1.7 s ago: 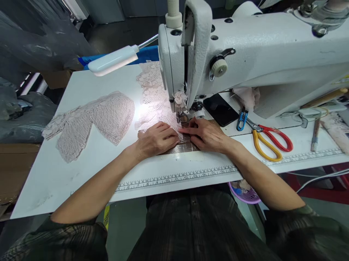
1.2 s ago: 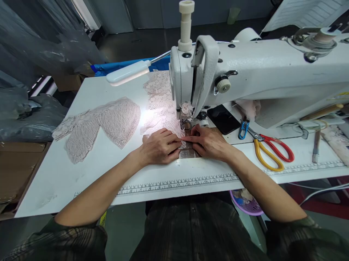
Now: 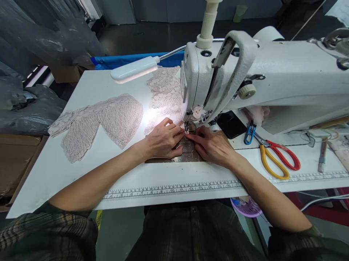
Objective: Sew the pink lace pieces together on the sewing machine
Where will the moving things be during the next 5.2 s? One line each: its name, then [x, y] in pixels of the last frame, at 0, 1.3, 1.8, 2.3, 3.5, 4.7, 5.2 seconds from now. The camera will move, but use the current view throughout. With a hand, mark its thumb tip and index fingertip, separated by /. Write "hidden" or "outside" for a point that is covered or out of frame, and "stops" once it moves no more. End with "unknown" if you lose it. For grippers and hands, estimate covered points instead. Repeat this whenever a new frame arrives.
pink lace piece: [166, 127] [164, 123] [167, 113] [170, 113] stops
pink lace piece: [101, 120] [101, 120] [101, 120] [101, 120] [103, 129] [182, 192] [181, 156]
pink lace piece: [166, 94] [166, 94] [166, 94] [166, 80] stops
left hand: [183, 145]/[184, 137] [185, 144]/[183, 129] [180, 125]/[181, 123] [180, 102]/[178, 96] [122, 124]/[117, 133] [164, 177]/[152, 138] [145, 155]/[161, 142]
right hand: [194, 143]/[186, 136] [198, 134]/[196, 134] [197, 138]/[195, 129] [198, 139]/[194, 130] [196, 140]/[192, 131] [207, 225]/[203, 215] [202, 148]/[201, 144]

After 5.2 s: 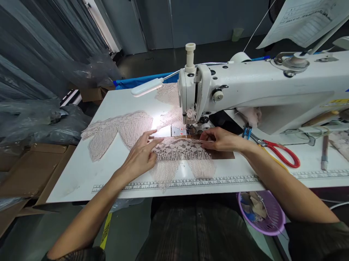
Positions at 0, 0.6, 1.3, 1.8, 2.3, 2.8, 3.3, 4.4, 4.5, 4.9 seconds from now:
pink lace piece: [183, 154] [184, 150] [188, 150] [189, 151] [186, 150] [167, 159] [167, 159] [171, 153] stops
left hand: [152, 151]/[165, 142] [173, 154]/[178, 143] [185, 166]/[187, 144] [184, 165]/[186, 144] [181, 158]/[181, 146] [169, 142]/[166, 133] [167, 140]/[174, 139] [174, 137]/[179, 135] [172, 137]/[177, 137] [170, 135]/[175, 139]
right hand: [200, 146]/[201, 144] [205, 139]/[204, 140] [203, 142]/[208, 140] [207, 142]/[207, 142] [205, 138]/[209, 143] [181, 152]/[180, 150] [187, 167]/[188, 170] [182, 174]/[189, 171] [182, 174]/[188, 171] [183, 170]/[189, 167]

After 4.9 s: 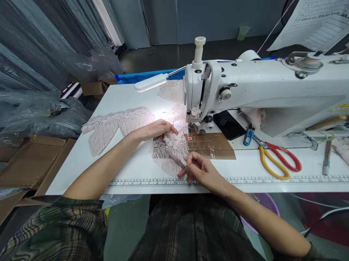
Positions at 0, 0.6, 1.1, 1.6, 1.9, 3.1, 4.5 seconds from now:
left hand: [171, 133]/[177, 137] [178, 136]/[182, 130] [177, 135]/[177, 121] [181, 174]/[179, 164] [179, 171]/[177, 171] [170, 142]/[166, 142] [178, 170]/[182, 150]
right hand: [184, 168]/[190, 166] [180, 171]/[190, 172] [193, 157]/[194, 160] [192, 149]/[182, 142] [197, 142]/[188, 139] [188, 137]/[186, 133] [200, 140]/[190, 136]

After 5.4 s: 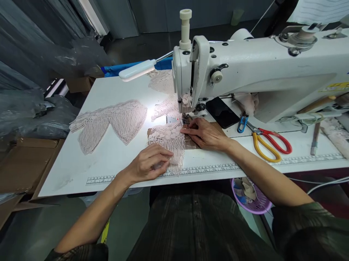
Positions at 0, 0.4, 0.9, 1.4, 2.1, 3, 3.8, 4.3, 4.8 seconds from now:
left hand: [168, 164]/[169, 165] [171, 166]/[174, 166] [171, 162]/[177, 159] [173, 167]/[181, 163] [172, 169]/[184, 161] [169, 166]/[182, 156] [169, 164]/[182, 158] [169, 163]/[180, 159] [180, 147]/[183, 138]
right hand: [189, 136]/[180, 134] [189, 135]/[179, 131] [191, 136]/[181, 131] [189, 137]/[179, 131] [187, 138]/[180, 129] [188, 136]/[180, 129] [193, 139]/[182, 136] [193, 146]/[181, 143] [194, 147]/[181, 143]

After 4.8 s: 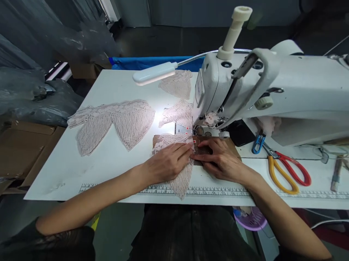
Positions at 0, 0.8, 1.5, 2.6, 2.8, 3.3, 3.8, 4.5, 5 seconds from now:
pink lace piece: [177, 159] [176, 160] [179, 166] [181, 165] [181, 164] [181, 163] [181, 163] [180, 154] [180, 152]
left hand: [190, 165]/[194, 153] [180, 137]/[175, 138] [189, 144]/[191, 136] [190, 142]/[190, 131] [189, 140]/[189, 130] [190, 142]/[191, 145] [192, 155]/[195, 144] [187, 145]/[193, 137] [190, 146]/[193, 133]
right hand: [204, 163]/[189, 158] [203, 163]/[190, 159] [191, 149]/[191, 145] [196, 141]/[196, 139] [195, 140]/[197, 139] [206, 136]/[208, 141] [206, 159]/[194, 157] [204, 155]/[192, 148] [202, 152]/[192, 145]

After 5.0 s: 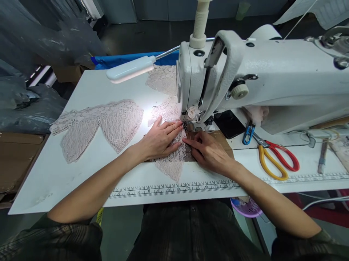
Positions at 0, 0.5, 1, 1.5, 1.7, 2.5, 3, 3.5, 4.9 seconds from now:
pink lace piece: [171, 150] [171, 150] [171, 150] [171, 147] [172, 144] [170, 140] [169, 138] [169, 143] [168, 135]
left hand: [181, 143]/[184, 129] [181, 144]/[184, 130] [182, 144]/[183, 130] [181, 144]/[183, 138] [181, 141]/[183, 135] [176, 127]/[177, 122] [174, 167]/[172, 161] [177, 151]/[175, 147] [176, 149]/[184, 149]
right hand: [193, 148]/[182, 142] [192, 149]/[183, 142] [192, 149]/[184, 142] [192, 147]/[184, 138] [191, 144]/[184, 134] [193, 145]/[183, 138] [198, 142]/[190, 137] [185, 156]/[183, 146] [192, 167]/[187, 168]

